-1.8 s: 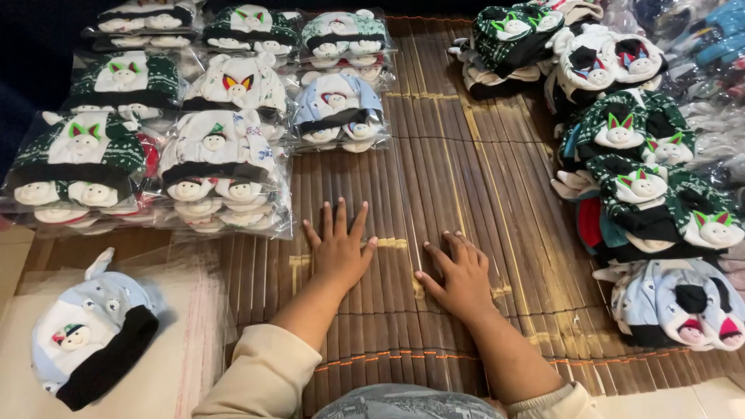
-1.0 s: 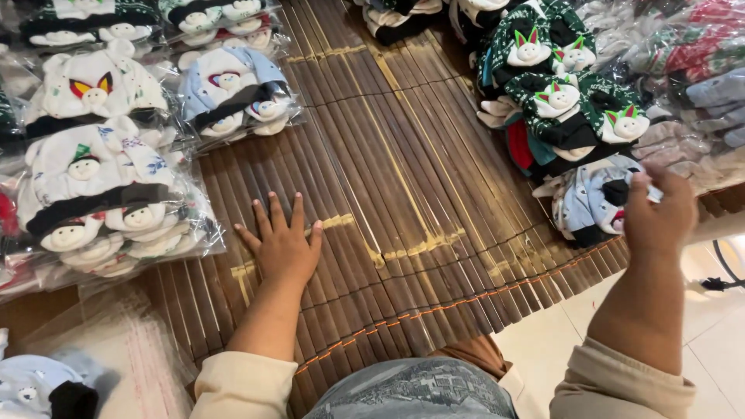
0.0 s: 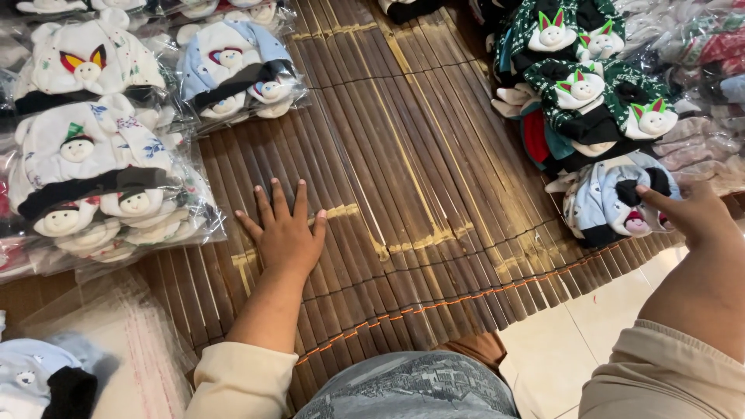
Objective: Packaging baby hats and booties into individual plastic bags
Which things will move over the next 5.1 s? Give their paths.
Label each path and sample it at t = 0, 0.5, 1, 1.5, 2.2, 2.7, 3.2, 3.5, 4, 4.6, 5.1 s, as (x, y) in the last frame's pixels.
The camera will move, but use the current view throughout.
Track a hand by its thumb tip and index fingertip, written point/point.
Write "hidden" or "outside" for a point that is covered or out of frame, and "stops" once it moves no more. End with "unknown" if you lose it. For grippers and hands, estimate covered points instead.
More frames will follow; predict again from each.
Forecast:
light blue baby hat with ears and black brim: (591, 207) (595, 202) (609, 182) (339, 210) (334, 208) (348, 224) (348, 224) (348, 219) (345, 218) (362, 216) (340, 151)
light blue baby bootie: (625, 204) (619, 203) (600, 207) (370, 228) (340, 232) (277, 224) (264, 238) stops
light blue baby bootie: (660, 190) (660, 179) (663, 179) (391, 201) (363, 222) (400, 197) (431, 193) (424, 196) stops
left hand: (321, 213)/(299, 183) (321, 213)/(298, 183) (320, 212)/(297, 182) (296, 205)/(286, 183) (375, 265)/(354, 213) (279, 248)/(253, 221) (287, 279)/(261, 230) (350, 270)/(338, 236) (341, 246)/(339, 234) (311, 238)/(320, 230) (275, 164)/(285, 153)
right hand: (642, 190)/(654, 198) (641, 190)/(682, 183) (641, 187)/(680, 173) (381, 197)/(406, 178) (392, 260)/(369, 221) (435, 197)/(425, 185) (442, 237)/(428, 194) (394, 246)/(378, 221) (386, 249)/(378, 230) (421, 218)/(409, 208) (418, 157)/(391, 138)

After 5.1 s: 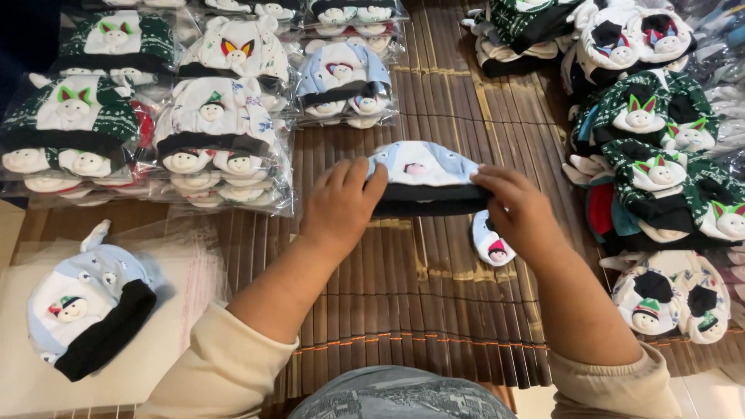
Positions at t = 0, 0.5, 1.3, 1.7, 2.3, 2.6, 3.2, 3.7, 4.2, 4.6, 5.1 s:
light blue baby hat with ears and black brim: (426, 177) (408, 229) (411, 226) (415, 225) (413, 214) (417, 217) (415, 220) (415, 220) (420, 224) (427, 217) (414, 217)
light blue baby bootie: (324, 234) (324, 234) (324, 234) (324, 234) (324, 234) (324, 234) (324, 234) (324, 234) (323, 230) (346, 213) (431, 226)
light blue baby bootie: (494, 239) (494, 239) (496, 232) (504, 245) (430, 237) (420, 241) (426, 258) (436, 259) (444, 256) stops
left hand: (370, 172)/(381, 166) (381, 250)/(396, 239) (402, 249)/(414, 227) (413, 237)/(418, 220) (409, 216)/(416, 209) (410, 214)/(415, 205) (408, 236)/(433, 221) (390, 252)/(413, 229) (410, 264)/(417, 233) (408, 263)/(412, 235) (398, 239)/(404, 222)
right hand: (492, 201)/(473, 178) (449, 270)/(427, 240) (493, 267)/(491, 238) (532, 253)/(521, 243) (425, 267)/(411, 249) (417, 270)/(403, 252) (432, 268)/(430, 249) (426, 270)/(423, 251) (323, 269)/(315, 234) (364, 220)/(353, 207) (434, 254)/(432, 226)

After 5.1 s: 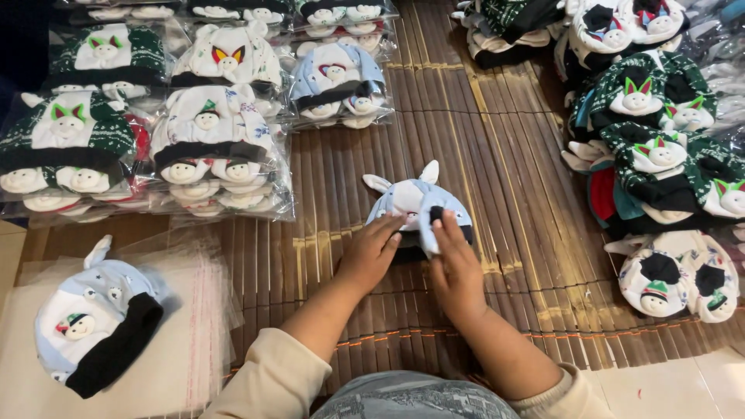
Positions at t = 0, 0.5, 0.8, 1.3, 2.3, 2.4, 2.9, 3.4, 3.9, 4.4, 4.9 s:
light blue baby hat with ears and black brim: (414, 213) (423, 212) (421, 213) (417, 214) (412, 218) (411, 219) (410, 222) (413, 216) (408, 214) (398, 223) (392, 231)
light blue baby bootie: (432, 221) (403, 238) (396, 252) (398, 255) (400, 260) stops
light blue baby bootie: (447, 250) (447, 250) (447, 250) (447, 250) (435, 257) stops
left hand: (400, 236)/(405, 219) (391, 220)/(399, 199) (394, 235)/(399, 208) (380, 247)/(385, 233) (374, 260)/(381, 244) (376, 257)/(387, 251) (377, 260)/(381, 261) (413, 223)/(406, 189) (410, 230)/(400, 193) (386, 236)/(373, 200) (190, 354)/(165, 326)
right hand: (437, 249)/(433, 221) (400, 265)/(390, 242) (394, 271)/(390, 247) (382, 263)/(390, 248) (415, 273)/(410, 255) (447, 268)/(438, 255) (449, 271)/(444, 257) (420, 223)/(419, 193) (415, 232)/(415, 197) stops

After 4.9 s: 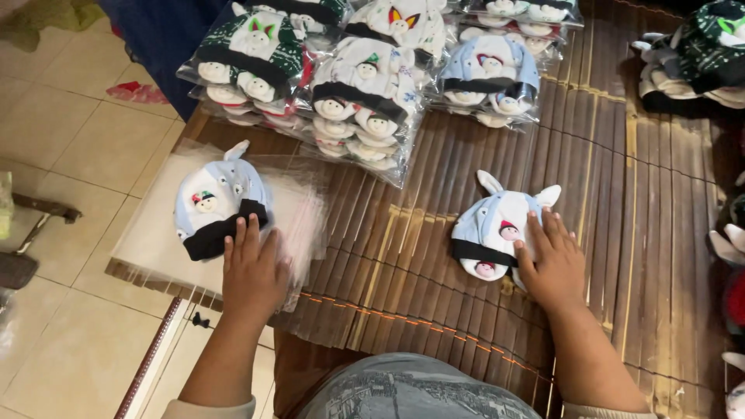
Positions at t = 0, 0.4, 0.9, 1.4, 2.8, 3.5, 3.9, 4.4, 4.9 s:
light blue baby hat with ears and black brim: (503, 230) (503, 230) (503, 230) (503, 230) (518, 235) (538, 233) (546, 245) (535, 242) (526, 239)
light blue baby bootie: (484, 268) (484, 268) (484, 268) (484, 268) (484, 268) (500, 271) (517, 290) hidden hidden
light blue baby bootie: (527, 278) (527, 278) (527, 278) (527, 278) (527, 278) (544, 278) (558, 287) hidden hidden
clear plastic bag: hidden hidden (222, 231) (231, 230) (379, 264) (385, 256) stops
left hand: (286, 261)/(277, 231) (280, 256)/(278, 230) (279, 250)/(286, 225) (286, 248)/(274, 226) (423, 263)/(425, 229) (466, 242)/(495, 236) (503, 266)/(526, 266) (515, 282)/(524, 271) (506, 282)/(510, 265)
right hand: (515, 245)/(529, 214) (506, 237)/(526, 210) (332, 256)/(318, 229) (325, 227)/(307, 228) (551, 258)/(581, 276) (549, 250)/(589, 247) (553, 256)/(585, 249) (544, 270)/(558, 242) (512, 285)/(525, 246)

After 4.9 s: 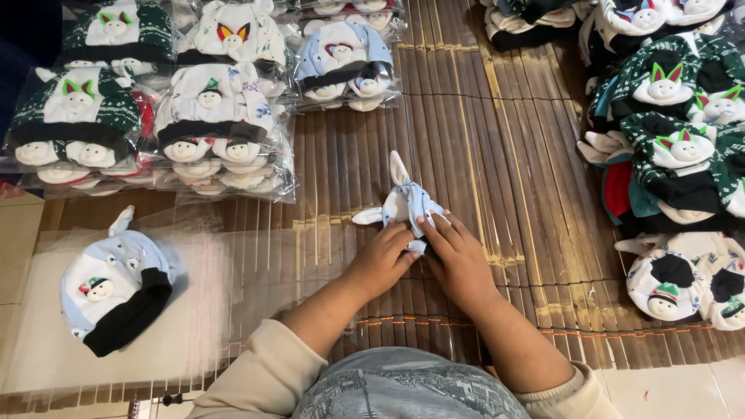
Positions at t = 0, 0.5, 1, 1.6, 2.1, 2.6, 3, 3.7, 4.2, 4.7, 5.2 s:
light blue baby hat with ears and black brim: (413, 212) (447, 204) (490, 181) (482, 181) (486, 181) (451, 247) (452, 274) (443, 240) (440, 222) (425, 229) (442, 226)
clear plastic bag: (285, 282) (299, 285) (371, 231) (377, 184) (368, 177) (359, 173) (360, 173) (367, 172) (365, 164) (372, 169) (378, 182)
left hand: (418, 255)/(416, 238) (363, 280)/(339, 247) (426, 272)/(431, 232) (407, 262)/(403, 231) (394, 242)/(396, 236) (378, 234)/(378, 228) (384, 236)/(385, 224) (388, 234)/(398, 217) (382, 228)/(391, 209) (399, 232)/(414, 212) (411, 247)/(431, 228)
right hand: (425, 256)/(418, 217) (462, 237)/(470, 201) (495, 213)/(514, 186) (486, 216)/(503, 186) (494, 214)/(512, 186) (482, 279)/(487, 237) (482, 295)/(473, 261) (462, 262)/(468, 227) (452, 250)/(468, 220) (439, 264)/(448, 231) (454, 255)/(470, 223)

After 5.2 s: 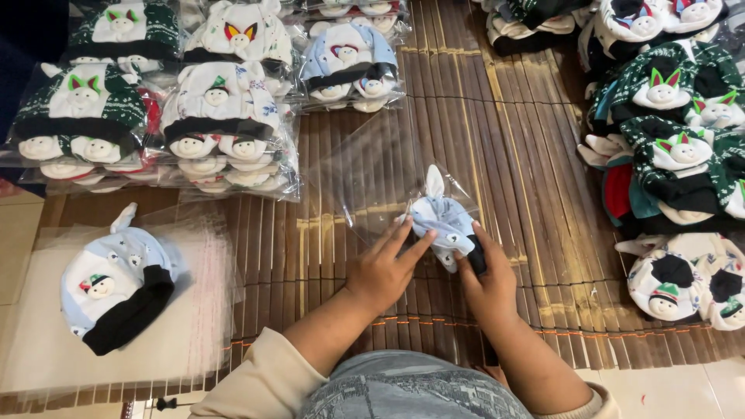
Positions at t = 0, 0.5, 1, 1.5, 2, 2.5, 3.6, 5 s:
light blue baby hat with ears and black brim: (445, 228) (435, 238) (433, 226) (415, 210) (418, 214) (408, 209) (393, 191) (402, 202)
light blue baby bootie: hidden hidden hidden hidden (460, 245) hidden hidden (436, 232)
clear plastic bag: (384, 184) (385, 194) (402, 203) (402, 212) (402, 218) (401, 213) (397, 206) (413, 226)
left hand: (413, 250)/(434, 230) (414, 254)/(424, 212) (439, 267)/(466, 234) (455, 288)/(480, 261) (442, 286)/(466, 257) (446, 292)/(466, 273) (440, 293)/(461, 274) (350, 231)/(334, 198)
right hand: (455, 257)/(472, 226) (439, 279)/(461, 231) (454, 280)/(467, 241) (425, 259)/(449, 218) (429, 284)/(427, 254) (412, 277)/(407, 237) (394, 250)/(373, 224) (468, 231)/(468, 230)

